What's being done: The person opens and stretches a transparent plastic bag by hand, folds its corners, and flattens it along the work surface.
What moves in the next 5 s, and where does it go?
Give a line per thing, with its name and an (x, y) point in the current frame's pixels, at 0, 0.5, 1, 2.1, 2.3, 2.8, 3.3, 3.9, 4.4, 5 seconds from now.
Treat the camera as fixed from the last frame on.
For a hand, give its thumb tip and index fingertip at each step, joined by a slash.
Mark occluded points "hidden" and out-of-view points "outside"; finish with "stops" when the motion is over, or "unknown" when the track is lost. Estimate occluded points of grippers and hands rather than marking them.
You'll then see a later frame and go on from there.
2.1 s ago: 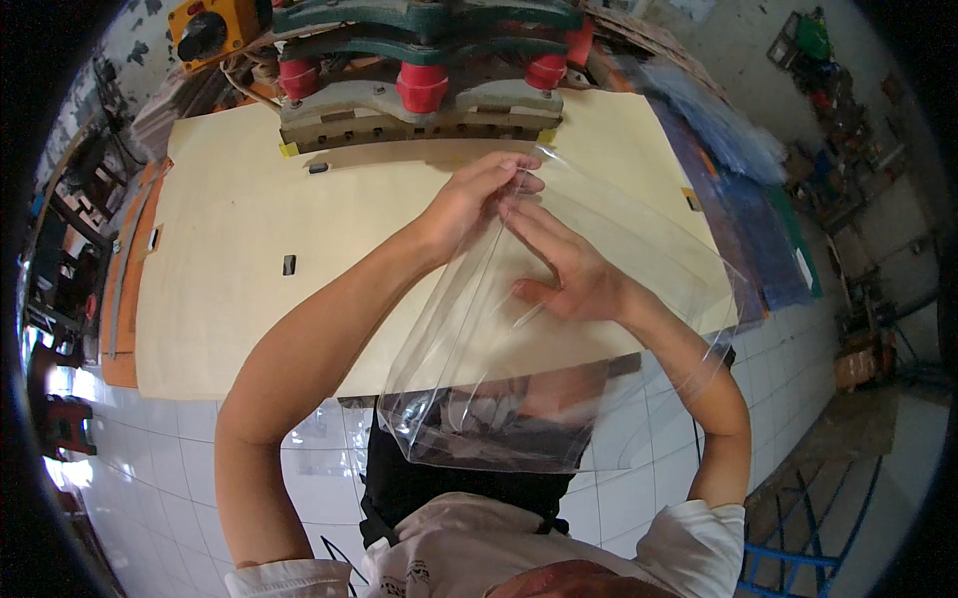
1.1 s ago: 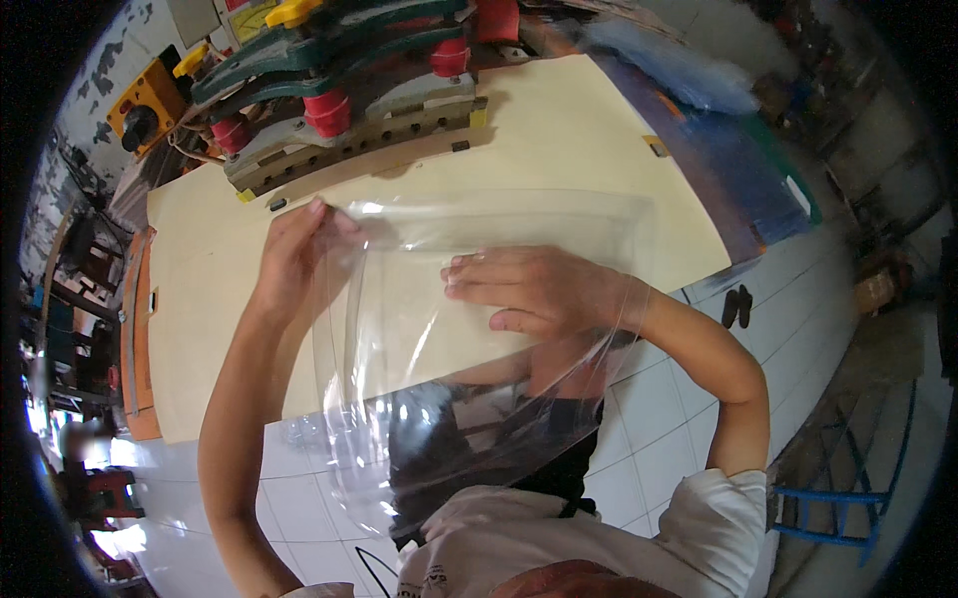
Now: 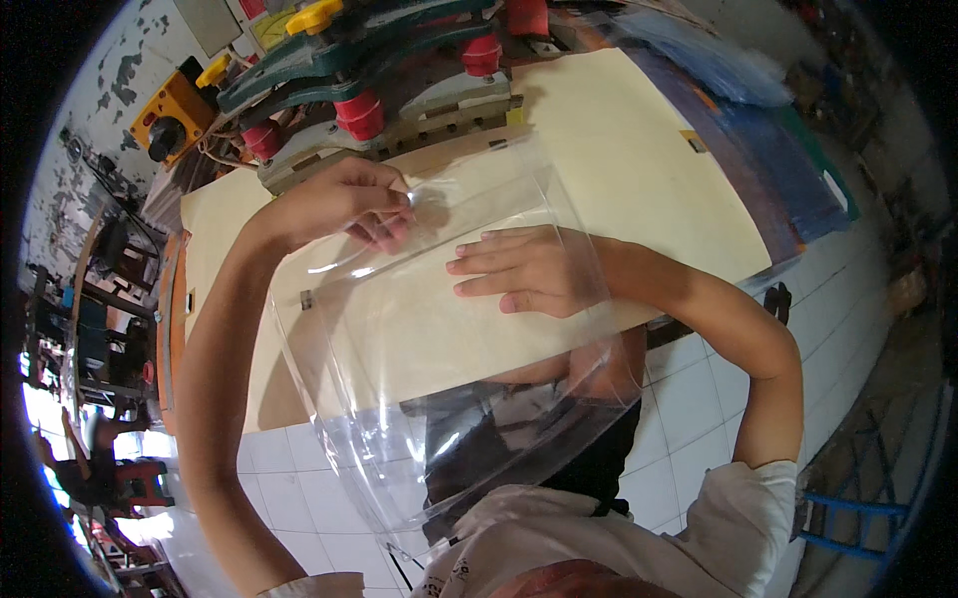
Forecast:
transparent plastic bag: (457, 347) (469, 348) (478, 356) (473, 378) (455, 378) stops
left hand: (408, 192)/(403, 221) (507, 179)/(494, 203) (520, 178)/(506, 204) (473, 244)/(450, 223) (343, 306)/(329, 275) (312, 295)/(315, 307) (312, 303)/(310, 315) (317, 304)/(314, 323) (311, 298)/(303, 315) (309, 298)/(304, 314)
right hand: (506, 306)/(465, 291) (501, 305)/(464, 295) (505, 302)/(468, 280) (537, 218)/(534, 207) (538, 216)/(533, 205) (540, 215)/(541, 207) stops

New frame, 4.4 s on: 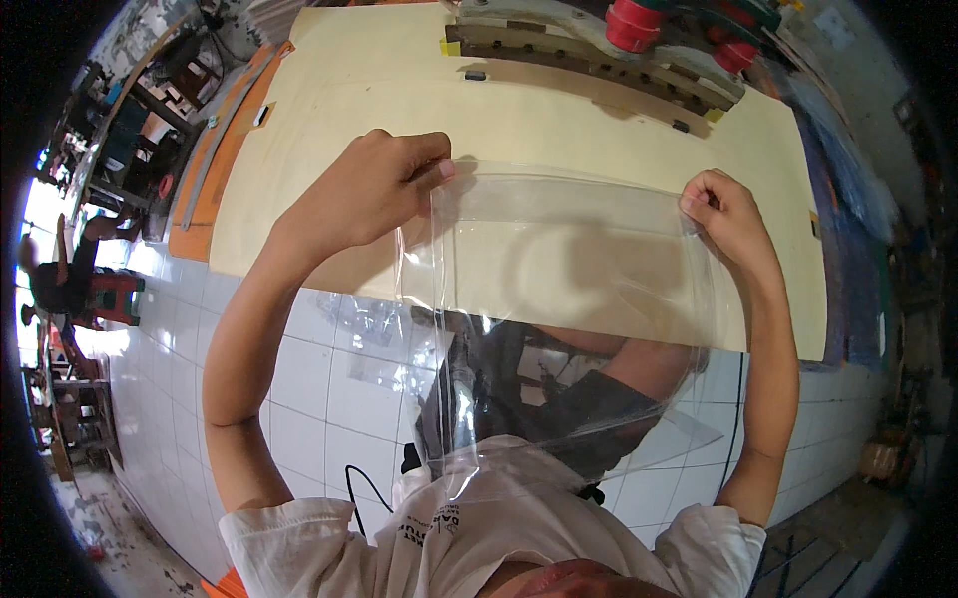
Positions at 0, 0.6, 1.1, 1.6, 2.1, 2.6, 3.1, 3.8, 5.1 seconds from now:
transparent plastic bag: (554, 326) (556, 323) (561, 324) (583, 328) (615, 338) (649, 341) stops
left hand: (452, 164)/(426, 178) (447, 163)/(426, 178) (458, 221)/(430, 210) (494, 231)/(471, 208) (562, 294)/(551, 262) (587, 319)/(585, 306) (576, 305)/(570, 287) (582, 301)/(574, 278) (584, 293)/(577, 271)
right hand: (685, 205)/(693, 206) (688, 204)/(693, 204) (702, 216)/(705, 216) (582, 195)/(576, 199) (608, 219)/(600, 229) (602, 249)/(599, 242) (591, 231)/(588, 226) (584, 236)/(589, 230) (581, 241)/(571, 227)

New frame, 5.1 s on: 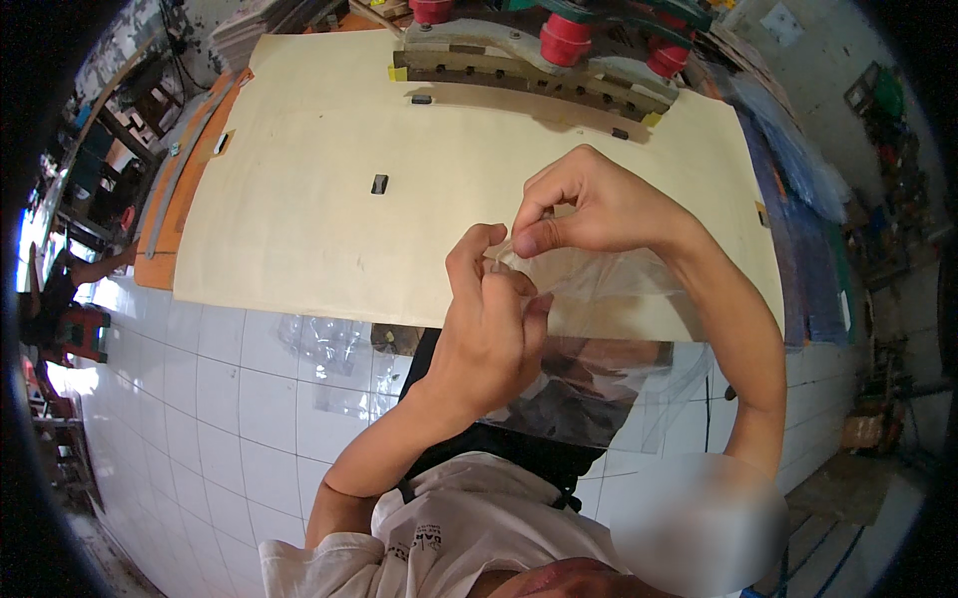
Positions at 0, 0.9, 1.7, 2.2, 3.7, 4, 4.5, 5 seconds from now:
transparent plastic bag: (591, 338) (549, 329) (557, 352) (543, 346) (560, 344) (572, 339) (560, 346) (560, 365)
left hand: (530, 300)/(520, 278) (420, 294)/(397, 306) (418, 324)/(423, 282) (457, 323)/(438, 273) (419, 289)/(408, 265) (553, 309)/(532, 247) (539, 257)/(527, 267) (404, 238)/(410, 261)
right hand: (522, 249)/(513, 237) (680, 277)/(679, 281) (659, 265)/(659, 252) (710, 268)/(702, 273) (726, 253)/(723, 250) (667, 242)/(667, 234) (722, 269)/(638, 241) (796, 410)/(706, 348)

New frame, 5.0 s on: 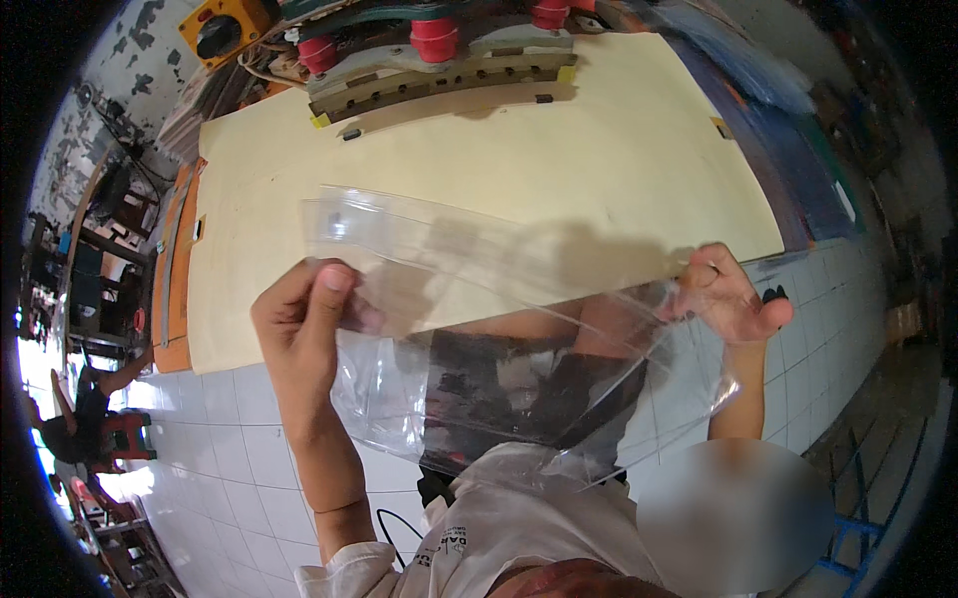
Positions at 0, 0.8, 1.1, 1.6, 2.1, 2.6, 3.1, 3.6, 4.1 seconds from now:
transparent plastic bag: (516, 336) (497, 301) (520, 276) (519, 280) (515, 310) (521, 319) (514, 295) (495, 291) (490, 291)
left hand: (340, 266)/(359, 283) (300, 294)/(328, 306) (334, 289)/(361, 308) (441, 203)/(403, 111) (501, 151)/(498, 157) (496, 153)/(489, 141) (508, 139)/(503, 144) (459, 131)/(448, 154) (345, 142)/(351, 166)
right hand: (804, 315)/(685, 278) (668, 238)/(651, 209) (665, 180)/(653, 175) (599, 143)/(585, 146) (538, 150)/(533, 154) (539, 162)/(534, 167) (539, 137)/(538, 145) (547, 134)/(525, 122) (675, 271)/(638, 232)

